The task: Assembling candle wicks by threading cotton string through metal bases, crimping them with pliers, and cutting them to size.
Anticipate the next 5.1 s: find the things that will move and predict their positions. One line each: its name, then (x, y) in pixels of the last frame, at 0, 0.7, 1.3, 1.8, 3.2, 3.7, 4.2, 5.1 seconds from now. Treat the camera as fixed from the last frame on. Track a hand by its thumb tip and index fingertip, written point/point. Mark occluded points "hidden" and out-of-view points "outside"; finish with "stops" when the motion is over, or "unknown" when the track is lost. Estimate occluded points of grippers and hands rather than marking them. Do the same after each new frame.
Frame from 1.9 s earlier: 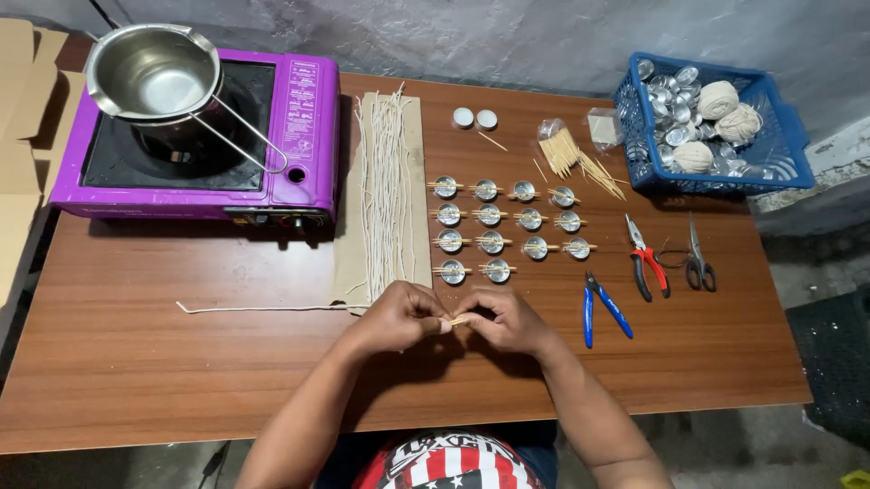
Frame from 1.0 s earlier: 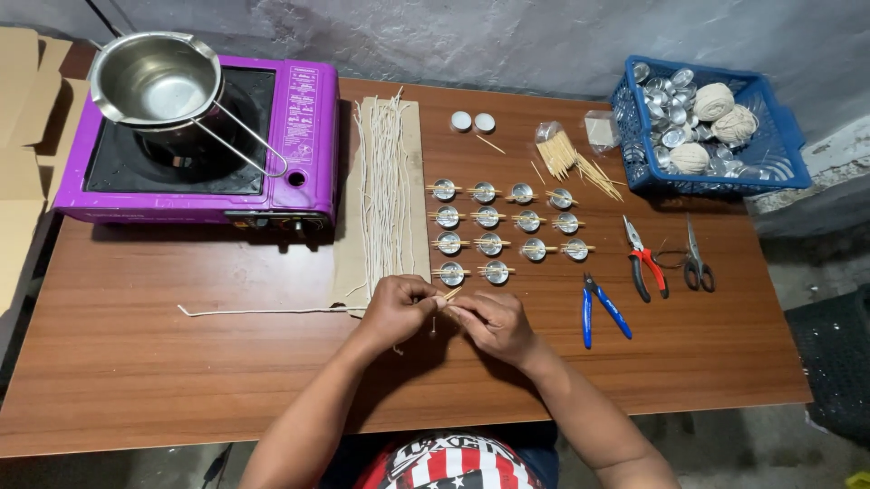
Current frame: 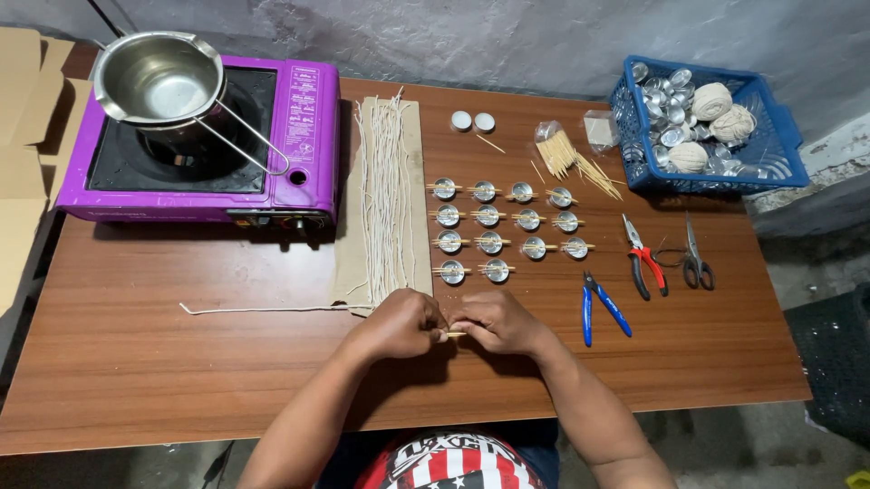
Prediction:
toothpick holder with cotton wick and metal base: (450, 334) (446, 297) (449, 299) (451, 332) (449, 326) (452, 297) (460, 294) (438, 269)
left hand: (440, 339)/(436, 340) (438, 299)/(442, 299) (449, 308)/(452, 306) (439, 339)/(437, 338) (445, 332)/(440, 335) (454, 302)/(455, 299) (464, 307)/(466, 303) (440, 276)/(441, 267)
right hand: (452, 322)/(446, 324) (451, 307)/(447, 308) (456, 305)/(451, 308) (455, 321)/(448, 321) (454, 317)/(456, 318) (461, 306)/(457, 304) (469, 307)/(467, 303) (579, 309)/(602, 294)

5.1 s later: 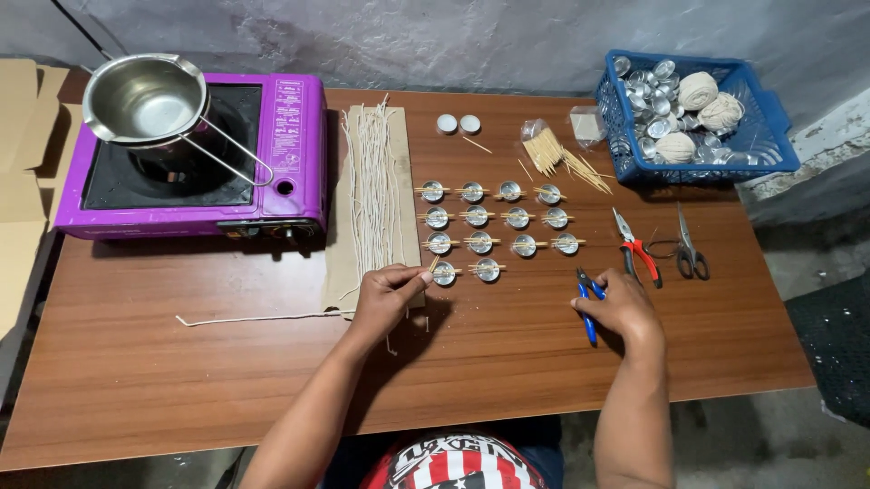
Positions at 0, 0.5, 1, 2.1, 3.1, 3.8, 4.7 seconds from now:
blue-handled flush cutters: (590, 295) (533, 301) (467, 301) (468, 306) (470, 310) (471, 311) (609, 273)
toothpick holder with cotton wick and metal base: (428, 272) (433, 273) (439, 280) (443, 286) (446, 289) (446, 291) (430, 278)
left hand: (430, 278)/(431, 269) (443, 282)/(444, 272) (447, 290)/(448, 279) (451, 295)/(452, 284) (454, 293)/(453, 287) (454, 300)/(457, 294) (432, 281)/(432, 273)
right hand: (574, 305)/(597, 289) (528, 321)/(522, 286) (460, 317)/(468, 285) (462, 317)/(470, 292) (466, 324)/(474, 304) (466, 322)/(475, 299) (597, 273)/(611, 274)

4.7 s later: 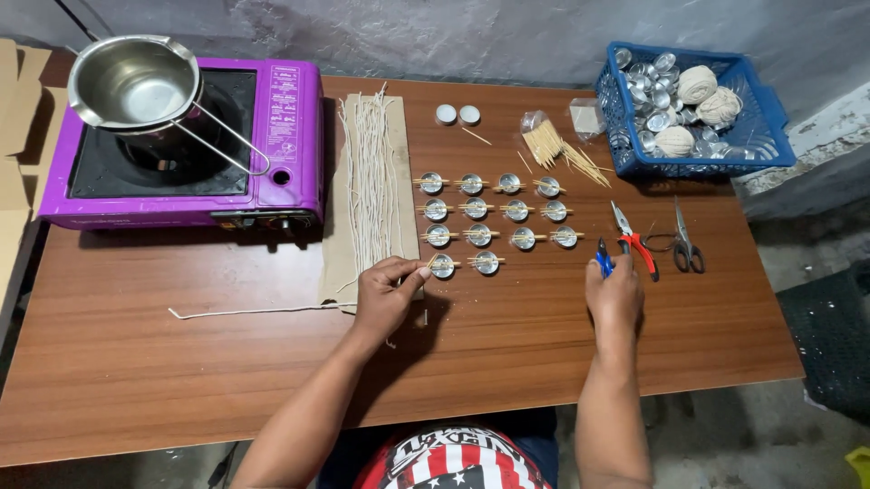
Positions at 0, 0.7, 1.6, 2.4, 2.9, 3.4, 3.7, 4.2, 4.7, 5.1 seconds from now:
toothpick holder with cotton wick and metal base: (427, 268) (440, 280) (447, 289) (448, 298) (443, 305) (449, 281) stops
left hand: (429, 270)/(429, 263) (443, 288)/(445, 282) (442, 295)/(446, 289) (442, 299)/(447, 298) (443, 298)/(446, 300) (444, 288)/(444, 281) stops
right hand: (593, 264)/(607, 265) (591, 267)/(618, 260) (449, 287)/(450, 291) (455, 293)/(454, 295) (453, 297)/(453, 297) (461, 277)/(460, 279) (458, 281)/(458, 284) (458, 281)/(458, 283) (461, 288)/(459, 289) (455, 285)/(451, 284)

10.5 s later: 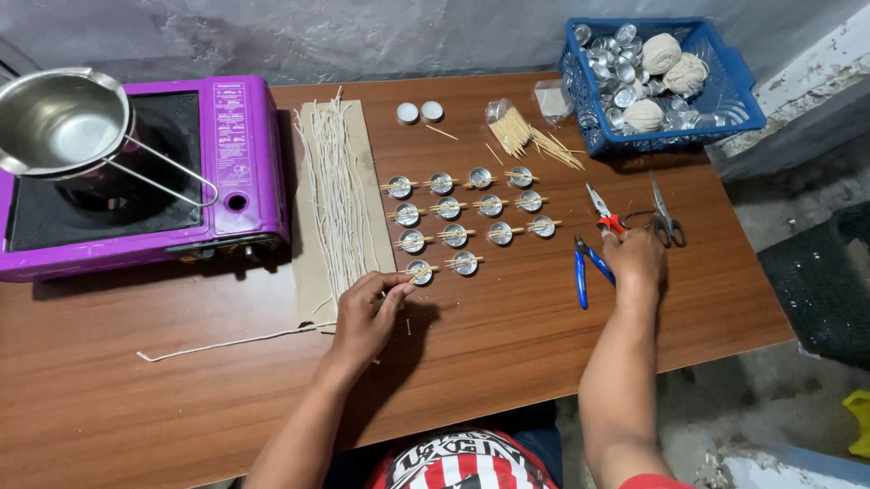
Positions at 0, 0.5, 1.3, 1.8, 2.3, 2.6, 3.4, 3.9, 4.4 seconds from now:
red and black needle-nose pliers: (610, 224) (616, 216) (473, 252) (442, 280) (444, 280) (445, 283) (453, 286) stops
toothpick holder with cotton wick and metal base: (413, 278) (408, 280) (398, 269) (394, 266) (402, 267) (403, 269) (413, 289) stops
left hand: (412, 285)/(411, 278) (414, 289)/(415, 284) (399, 277)/(399, 273) (393, 273)/(392, 270) (400, 274)/(397, 271) (399, 274)/(398, 270) (409, 290)/(412, 290) stops
right hand: (606, 238)/(615, 240) (615, 226)/(622, 227) (476, 289)/(447, 246) (454, 306)/(459, 295) (453, 300)/(460, 298) (452, 296)/(461, 299) (460, 298)/(469, 299) (463, 302)/(473, 304) (454, 302)/(467, 305)

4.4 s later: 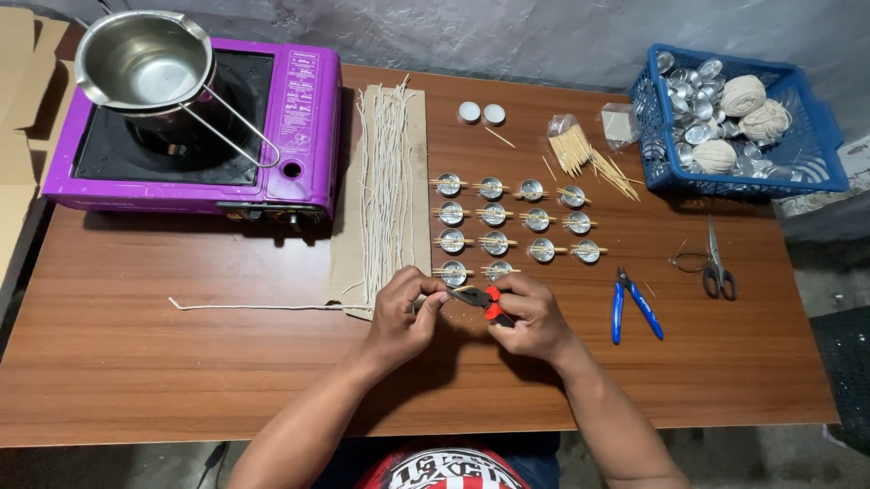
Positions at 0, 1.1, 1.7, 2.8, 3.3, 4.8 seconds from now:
red and black needle-nose pliers: (492, 303) (496, 315) (496, 317) (495, 332) (495, 331) (492, 301)
toothpick holder with cotton wick and metal base: (451, 291) (457, 315) (458, 320) (459, 344) (457, 343) (455, 290)
left hand: (447, 293)/(446, 292) (455, 322)/(454, 323) (458, 326)/(456, 328) (460, 351)/(458, 350) (455, 349)/(456, 348) (451, 292)/(451, 289)
right hand: (488, 312)/(501, 319) (498, 325)/(508, 327) (500, 325)/(512, 327) (495, 337)/(516, 338) (495, 336)/(516, 335) (493, 314)/(504, 316)

